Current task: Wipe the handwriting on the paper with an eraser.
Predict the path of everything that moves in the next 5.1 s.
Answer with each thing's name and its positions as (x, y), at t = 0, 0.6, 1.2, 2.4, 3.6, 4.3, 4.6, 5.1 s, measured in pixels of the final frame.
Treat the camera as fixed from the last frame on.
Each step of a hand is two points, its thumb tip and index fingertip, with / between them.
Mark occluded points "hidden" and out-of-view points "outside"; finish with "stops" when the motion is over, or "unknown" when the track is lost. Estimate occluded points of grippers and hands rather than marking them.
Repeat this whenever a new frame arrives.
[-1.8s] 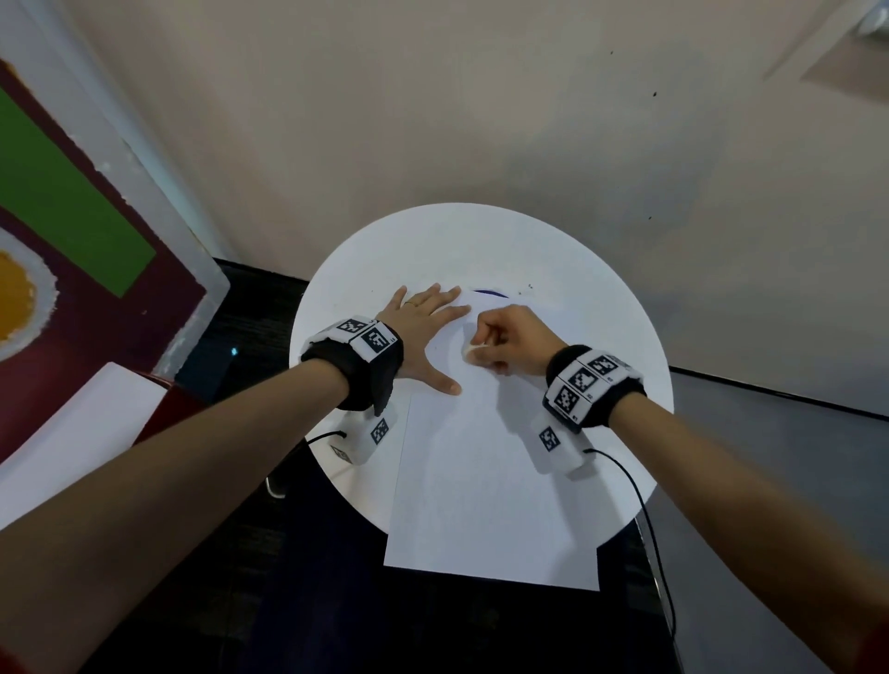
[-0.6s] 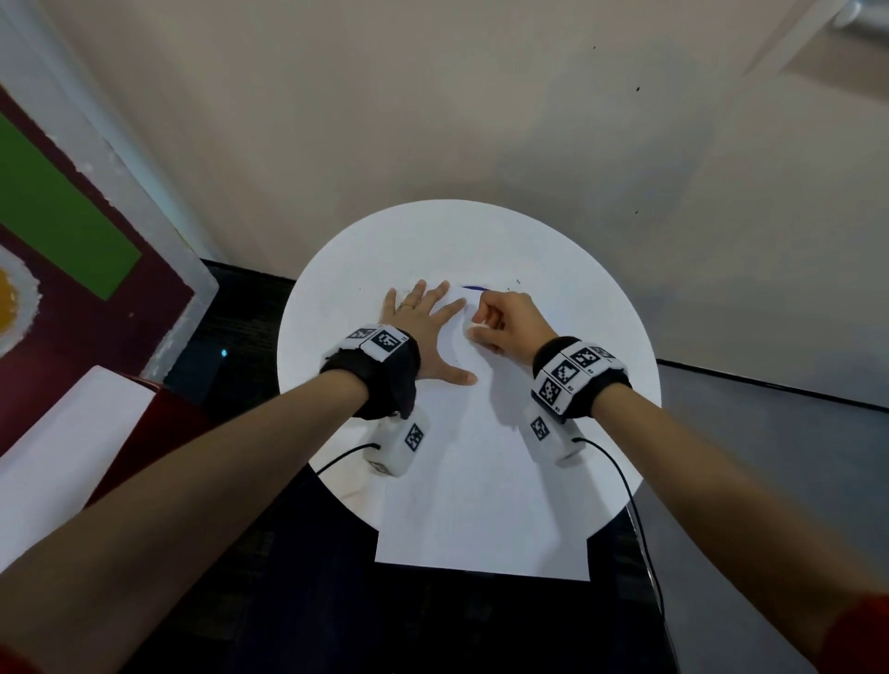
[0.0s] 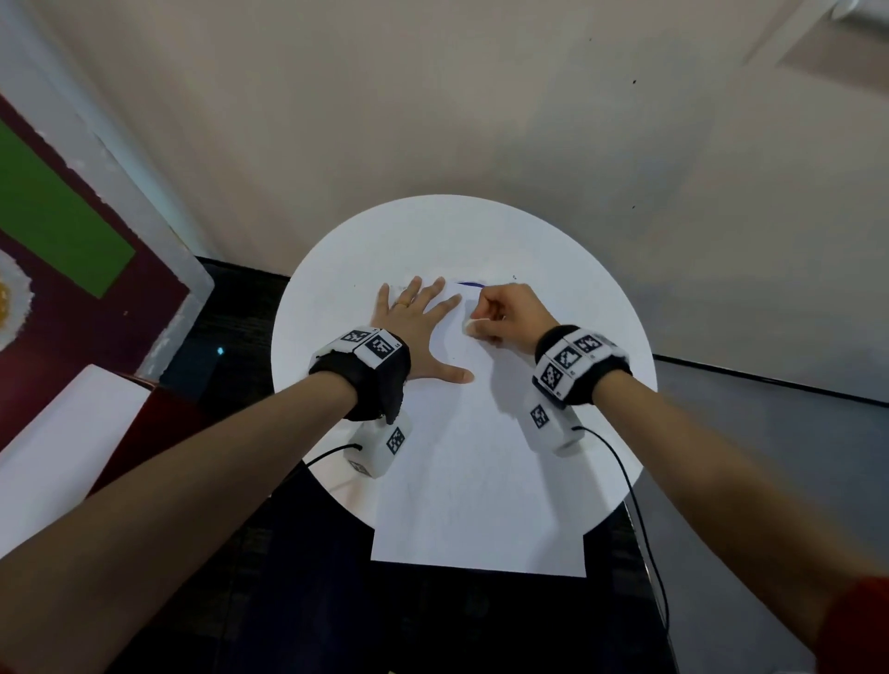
small white eraser: (474, 325) (456, 334) (529, 322) (470, 314) (503, 329) (477, 334) (469, 333) (552, 319)
left hand: (472, 375)/(457, 292) (472, 375)/(453, 290) (449, 356)/(421, 310) (491, 367)/(467, 290) (489, 368)/(469, 291) (489, 368)/(460, 285) (489, 368)/(462, 285) (506, 375)/(496, 308)
right hand: (469, 330)/(483, 328) (453, 339)/(464, 334) (532, 313)/(533, 324) (469, 321)/(481, 318) (501, 334)/(516, 333) (477, 337)/(485, 332) (471, 337)/(479, 331) (552, 316)/(559, 324)

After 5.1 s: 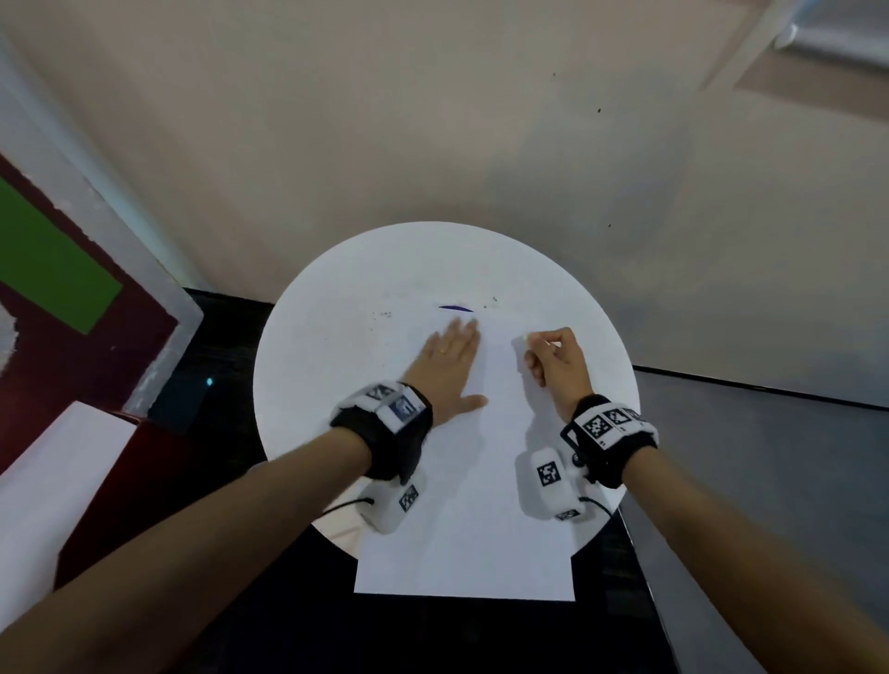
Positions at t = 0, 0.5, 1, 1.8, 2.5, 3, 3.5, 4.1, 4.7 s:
small white eraser: (532, 339) (511, 345) (482, 354) (486, 362) (487, 343) (496, 371) (500, 346) (507, 350) (508, 361)
left hand: (488, 396)/(477, 330) (489, 380)/(461, 317) (490, 402)/(463, 324) (502, 396)/(476, 325) (503, 396)/(477, 323) (502, 396)/(478, 322) (506, 391)/(485, 322) (508, 406)/(489, 326) (508, 405)/(474, 320)
right hand: (532, 336)/(539, 344) (509, 343)/(523, 348) (479, 359)/(494, 358) (484, 367)/(501, 363) (484, 349)/(500, 346) (495, 374)/(508, 372) (499, 352)/(511, 349) (503, 356)/(520, 353) (506, 367)/(522, 363)

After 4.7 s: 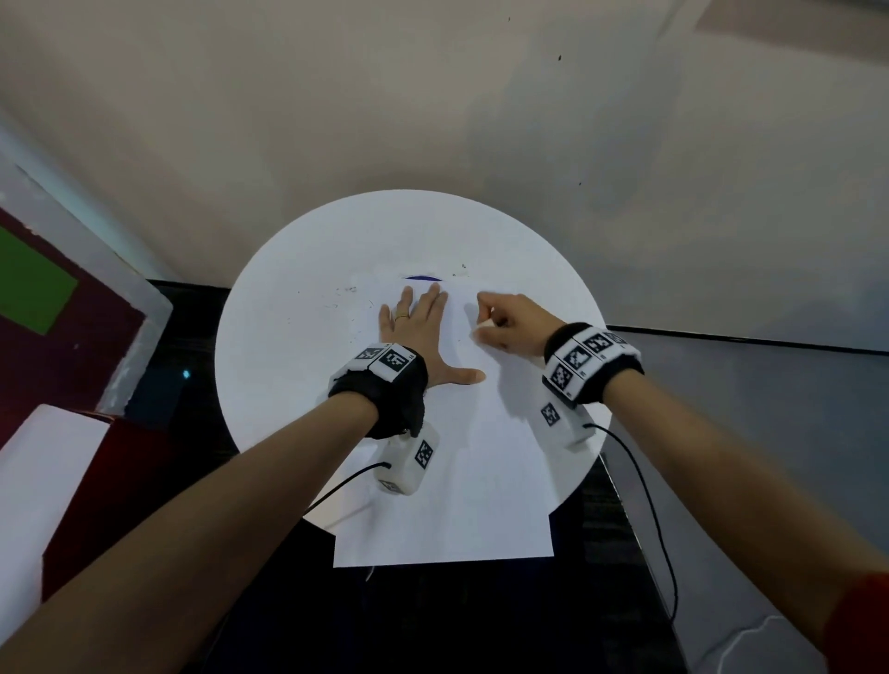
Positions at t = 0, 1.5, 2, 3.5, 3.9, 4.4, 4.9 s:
small white eraser: (479, 328) (502, 312) (486, 321) (507, 331) (512, 340) (524, 326) (524, 366)
left hand: (482, 372)/(443, 289) (475, 354)/(446, 297) (498, 378)/(475, 304) (516, 386)/(491, 306) (517, 387)/(491, 305) (518, 396)/(499, 312) (521, 399)/(499, 309)
right hand: (477, 335)/(493, 330) (498, 312)/(505, 318) (483, 326)/(499, 325) (501, 336)/(520, 334) (508, 344)/(524, 341) (520, 330)/(535, 329) (514, 368)/(534, 365)

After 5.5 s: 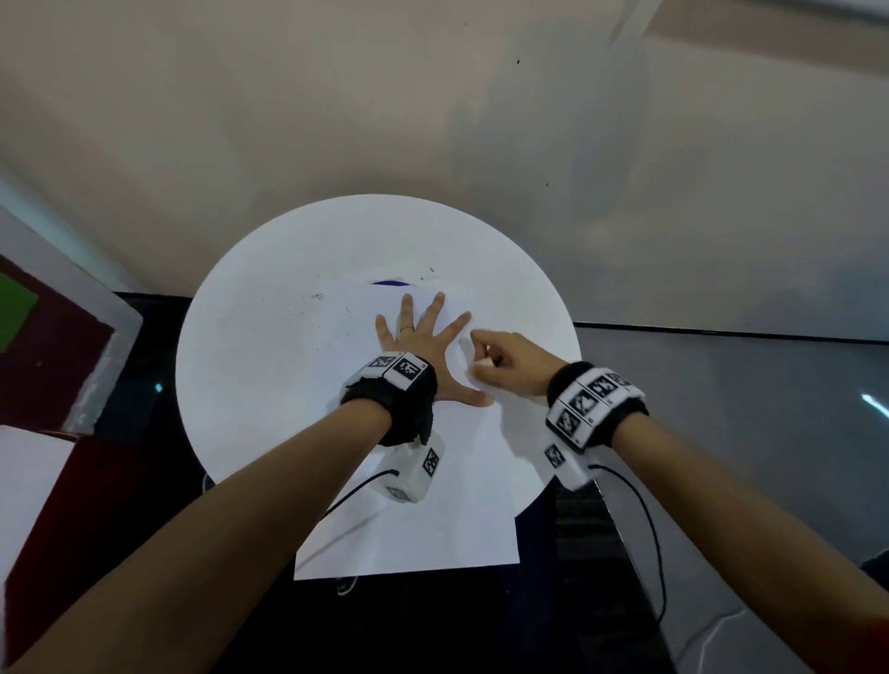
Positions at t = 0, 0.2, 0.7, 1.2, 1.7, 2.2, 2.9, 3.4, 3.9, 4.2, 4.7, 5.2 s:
small white eraser: (478, 364) (502, 306) (484, 307) (486, 304) (488, 301) (491, 300) (360, 357) (344, 391) (343, 367) (343, 386) (354, 351) (357, 385)
left hand: (489, 401)/(467, 310) (490, 397)/(459, 312) (457, 380)/(425, 332) (500, 392)/(496, 344) (479, 386)/(470, 338) (459, 366)/(460, 323) (351, 418)/(345, 322) (347, 433)/(342, 322) stops
right hand: (471, 366)/(485, 363) (498, 305)/(505, 308) (484, 306)/(490, 320) (484, 295)/(496, 311) (487, 297)/(499, 314) (489, 296)/(496, 314) (354, 361)/(372, 355) (347, 392)/(357, 385) (349, 374)/(351, 370) (348, 392)/(358, 384) (355, 359)/(365, 350) (360, 393)/(372, 381)

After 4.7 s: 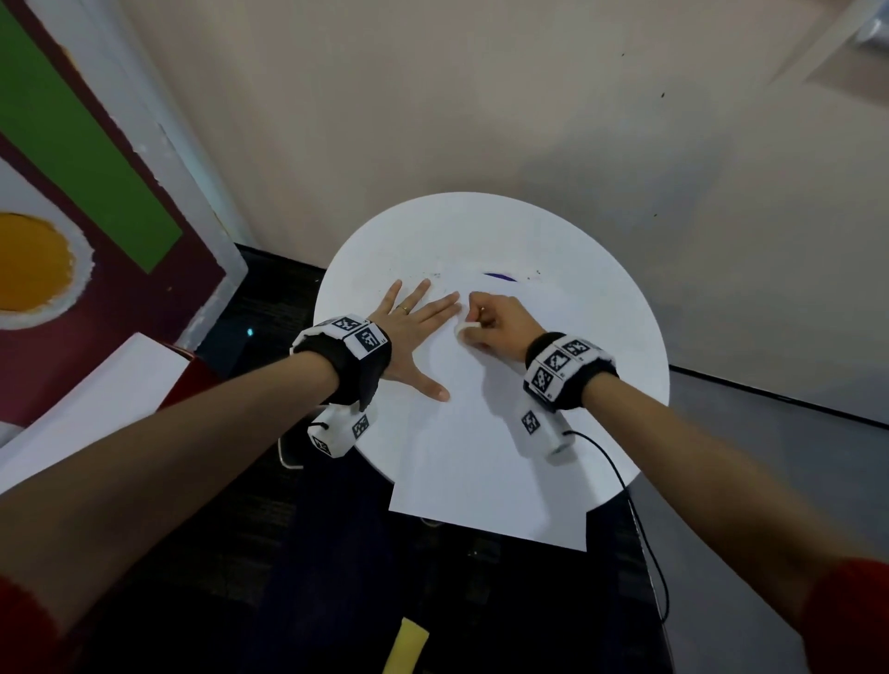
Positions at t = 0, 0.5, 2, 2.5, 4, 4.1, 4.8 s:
small white eraser: (467, 328) (464, 359) (485, 333) (483, 365) (500, 344) (503, 335) (507, 360)
left hand: (449, 399)/(459, 302) (449, 400)/(458, 302) (463, 389)/(472, 298) (462, 390)/(472, 298) (485, 390)/(495, 305) (485, 390)/(496, 305) (495, 392)/(497, 306)
right hand: (464, 336)/(478, 329) (464, 367)/(478, 358) (482, 340)/(496, 335) (481, 370)/(497, 366) (496, 352)/(513, 346) (499, 343)/(515, 340) (506, 365)/(523, 360)

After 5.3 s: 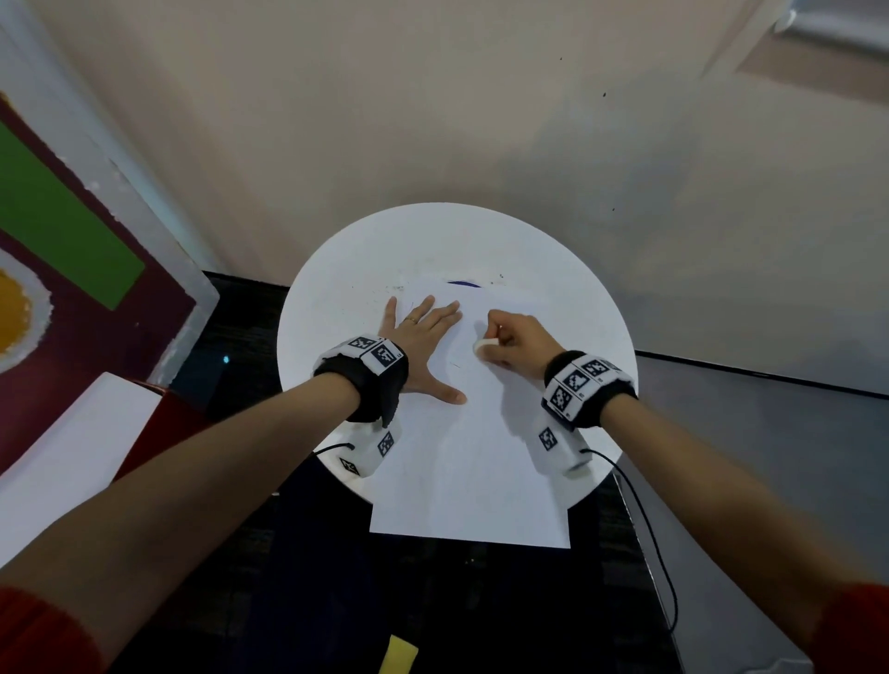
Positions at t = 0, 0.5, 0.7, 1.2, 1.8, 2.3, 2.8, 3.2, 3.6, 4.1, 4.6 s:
small white eraser: (485, 343) (496, 360) (536, 328) (532, 334) (500, 346) (495, 358) (504, 373) (511, 356) (514, 375) (519, 360) (527, 350)
left hand: (466, 401)/(458, 311) (465, 401)/(457, 311) (490, 397)/(490, 334) (495, 409)/(507, 363) (481, 396)/(475, 318) (494, 397)/(482, 318) (494, 398)/(484, 321) (494, 398)/(484, 321) (510, 399)/(500, 322) (512, 401)/(508, 326) (512, 402)/(509, 326)
right hand: (484, 352)/(498, 347) (494, 363)/(508, 362) (531, 327)/(536, 330) (527, 333)/(533, 336) (494, 352)/(511, 350) (490, 363)/(507, 357) (496, 377)/(514, 373) (505, 364)/(523, 361) (506, 382)/(523, 374) (514, 367)/(529, 367) (521, 357)/(538, 357)

